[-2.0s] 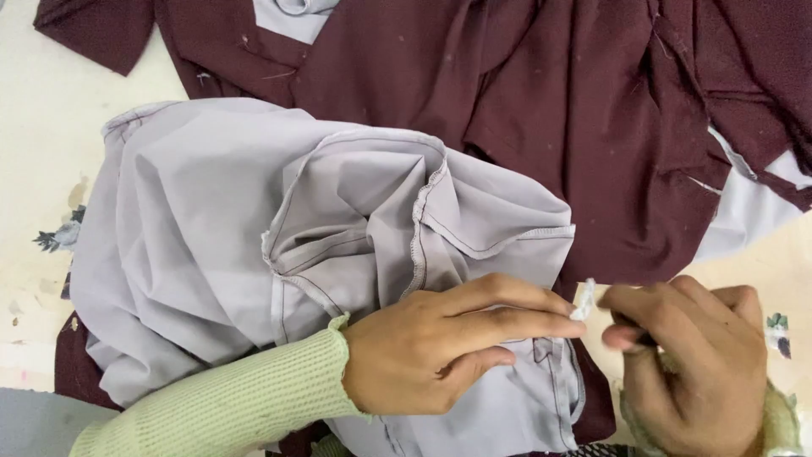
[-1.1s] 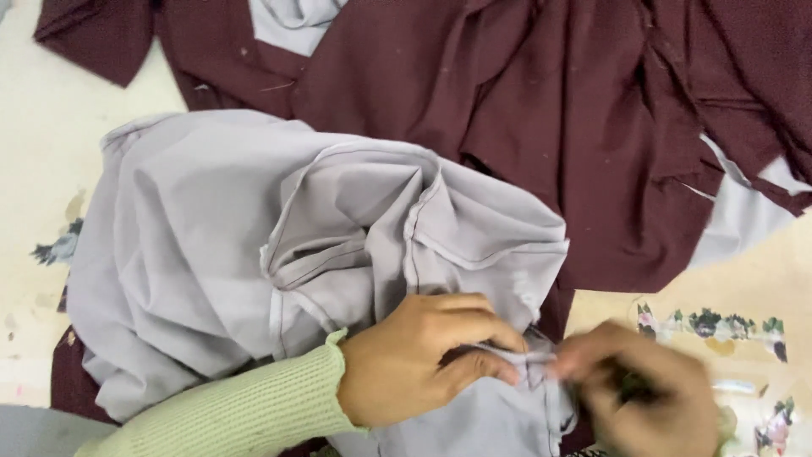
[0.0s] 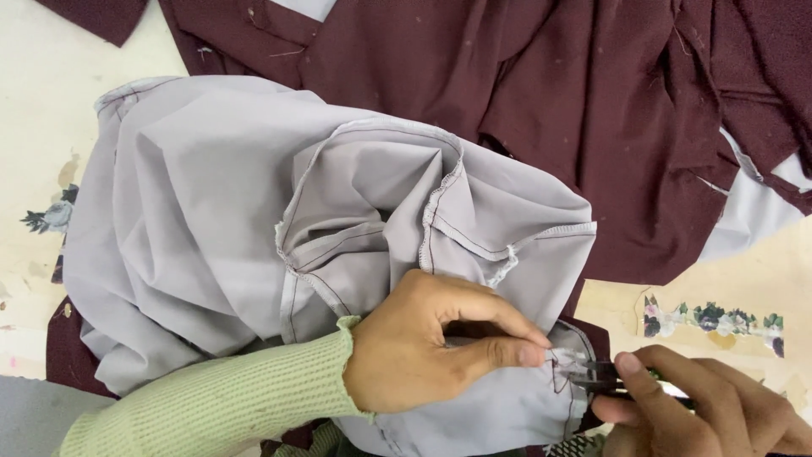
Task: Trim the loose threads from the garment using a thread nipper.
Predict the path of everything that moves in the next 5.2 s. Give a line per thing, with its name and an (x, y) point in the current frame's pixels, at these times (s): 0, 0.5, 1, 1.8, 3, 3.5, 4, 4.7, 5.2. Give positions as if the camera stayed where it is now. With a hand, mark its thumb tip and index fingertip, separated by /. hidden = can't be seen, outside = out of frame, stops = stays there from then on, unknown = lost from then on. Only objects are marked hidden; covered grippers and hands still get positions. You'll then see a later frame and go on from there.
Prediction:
black and green thread nipper: (603, 378) (628, 446) (639, 428) hidden hidden hidden (656, 445) (635, 438) (597, 427)
left hand: (543, 360)/(546, 351) (541, 365)/(543, 354) (530, 349)/(536, 340) (534, 358)/(557, 351) (529, 365)/(552, 306) (529, 363)/(556, 307) (525, 361)/(565, 344) (531, 368)/(562, 348) (548, 383)/(553, 362)
right hand: (600, 374)/(630, 356) (637, 409)/(646, 411) (559, 378)/(562, 369) outside/(584, 403) (726, 434)/(747, 453) (665, 392)/(646, 411) (600, 413)/(619, 433) (599, 395)/(591, 415) (570, 375)/(568, 384)

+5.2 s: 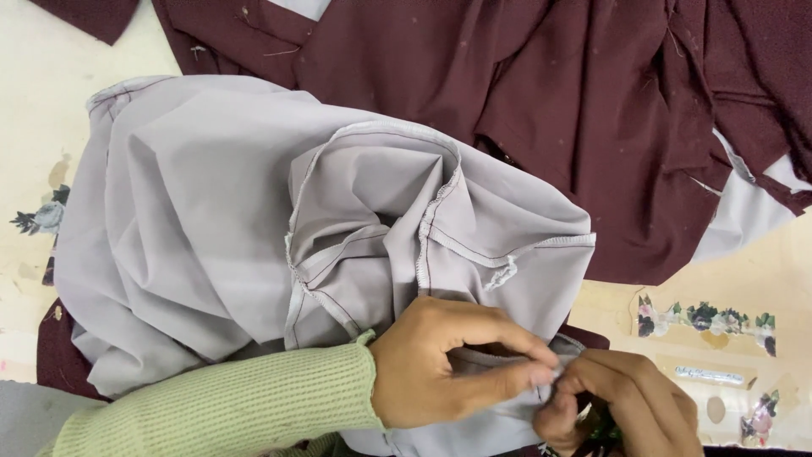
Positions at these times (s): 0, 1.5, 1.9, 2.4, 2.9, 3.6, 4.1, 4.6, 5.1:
black and green thread nipper: (596, 425) (574, 389) (586, 432) (597, 428) hidden hidden hidden hidden (585, 400)
left hand: (547, 382)/(553, 361) (534, 362)/(552, 357) (525, 361)/(550, 326) (530, 362)/(541, 322) (526, 367)/(526, 323) (527, 378)/(527, 328) (536, 384)/(537, 337) (536, 377)/(528, 330) (533, 367)/(527, 319)
right hand: (569, 374)/(567, 383) (601, 395)/(601, 373) (522, 408)/(543, 360) (557, 385)/(558, 364) (757, 397)/(774, 400) (611, 416)/(628, 405) (573, 398)/(561, 378) unknown

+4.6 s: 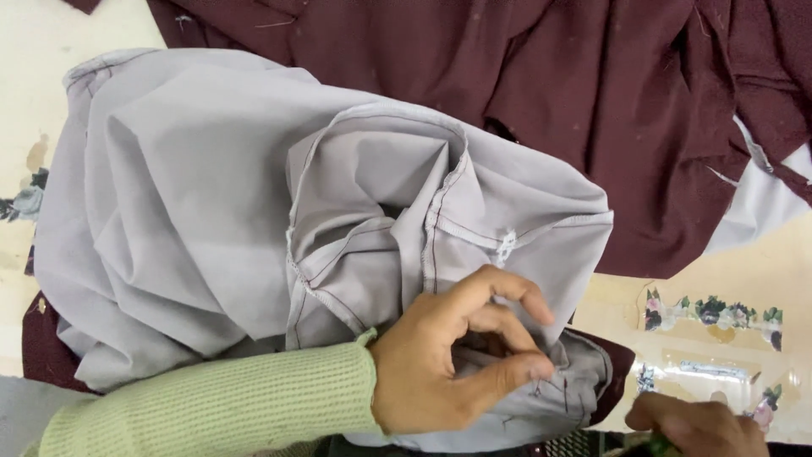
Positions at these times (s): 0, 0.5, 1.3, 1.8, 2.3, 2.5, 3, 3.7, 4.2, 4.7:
light gray garment: (327, 239) (325, 237) (382, 276) (430, 355) hidden (400, 425) (374, 343) hidden hidden (390, 371)
black and green thread nipper: hidden (593, 393) outside outside hidden hidden outside hidden hidden outside
left hand: (548, 374)/(540, 325) (546, 364)/(539, 313) (503, 183)/(538, 149) unknown

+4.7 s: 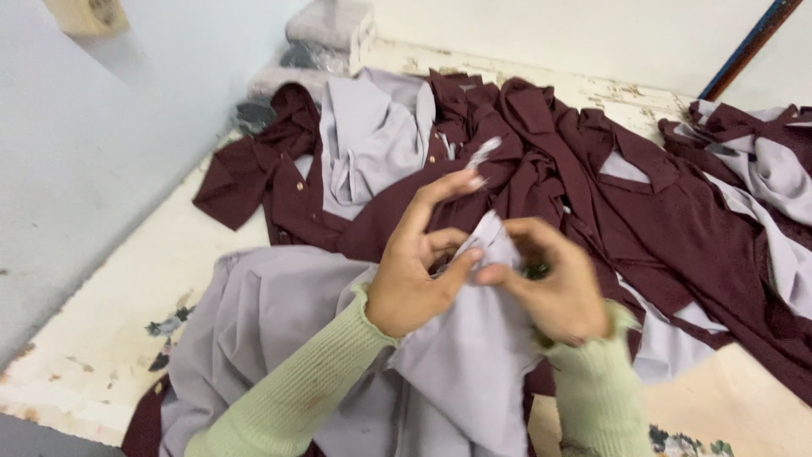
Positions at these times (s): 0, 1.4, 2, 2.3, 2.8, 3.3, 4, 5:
light gray garment: (358, 349) (351, 335) (332, 375) (329, 360) (330, 354) (334, 347) stops
black and green thread nipper: (537, 268) (468, 320) (499, 290) (470, 289) (490, 291) (498, 331) (518, 336) (485, 312)
white thread scrap: (483, 152) (438, 268) stops
left hand: (480, 252)/(467, 180) (433, 291)/(424, 281) (428, 270)/(411, 261) (422, 276)/(404, 269) (427, 283)/(411, 274) (447, 301)/(430, 294) (446, 319)/(452, 314) (441, 305)/(427, 290)
right hand: (475, 275)/(494, 226) (442, 294)/(444, 288) (468, 273)/(476, 255) (460, 286)/(468, 285) (475, 288)/(484, 281) (457, 291)/(457, 291) (474, 312)/(481, 298) (510, 314)/(492, 301)

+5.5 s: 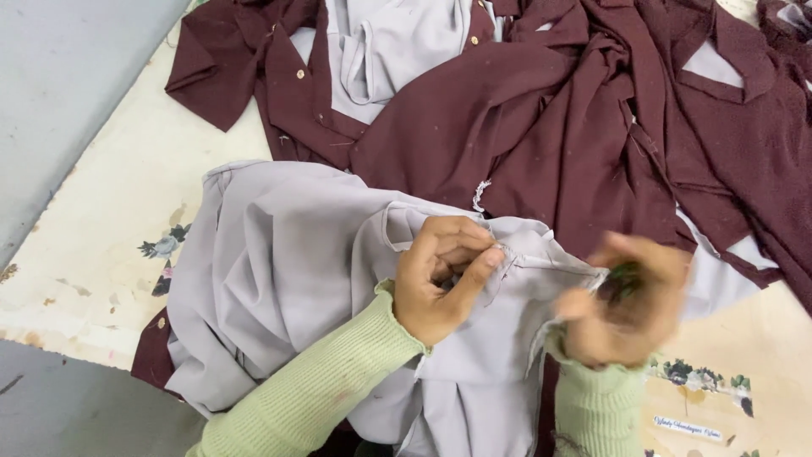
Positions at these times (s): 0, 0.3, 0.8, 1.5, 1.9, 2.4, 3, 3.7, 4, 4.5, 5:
light gray garment: (359, 300) (375, 307) (375, 351) (370, 292) (363, 248) (360, 240) (363, 239) (367, 242) (365, 245) (363, 242) (358, 242)
black and green thread nipper: (619, 282) (662, 283) (688, 287) (523, 247) (509, 254) (521, 255) (521, 264) (519, 276) (512, 277) (512, 279) (522, 282)
left hand: (495, 254)/(480, 234) (431, 192)/(411, 164) (416, 288)/(412, 252) (450, 232)/(449, 218) (453, 235)/(454, 219) (457, 242)/(459, 231) (459, 248)/(469, 235) (465, 253)/(466, 248) (469, 260)/(466, 258) stops
right hand: (568, 276)/(602, 247) (658, 227)/(664, 210) (673, 244)/(662, 207) (500, 214)/(492, 207) (475, 224)/(472, 218) (490, 232)/(486, 230) (479, 241)/(483, 234) (477, 259)/(483, 250) (490, 259)/(498, 257) (480, 263)/(486, 265) (491, 269)/(498, 265)

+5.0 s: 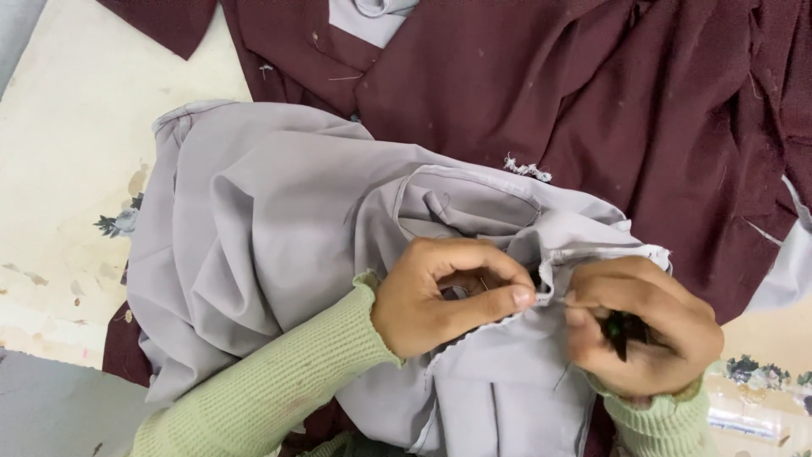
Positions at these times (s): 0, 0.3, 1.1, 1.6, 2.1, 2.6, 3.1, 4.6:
light gray garment: (374, 272) (369, 264) (371, 263) (372, 266) (367, 262) (369, 263) (362, 258) (373, 297)
black and green thread nipper: (617, 333) (691, 257) (626, 322) (612, 345) (597, 335) (582, 325) (573, 323) (717, 356)
left hand: (533, 297)/(533, 295) (532, 316)/(535, 310) (528, 292)/(538, 290) (534, 307)/(520, 317) (511, 276)/(501, 282) (525, 302)/(521, 309) (531, 310)/(519, 318) (520, 296)/(507, 301)
right hand: (568, 305)/(577, 299) (626, 260)/(626, 268) (632, 316)/(613, 297) (540, 320)/(547, 303) (543, 372)/(520, 401) (587, 316)/(596, 308) (571, 317)/(575, 312) (621, 297)/(682, 287)

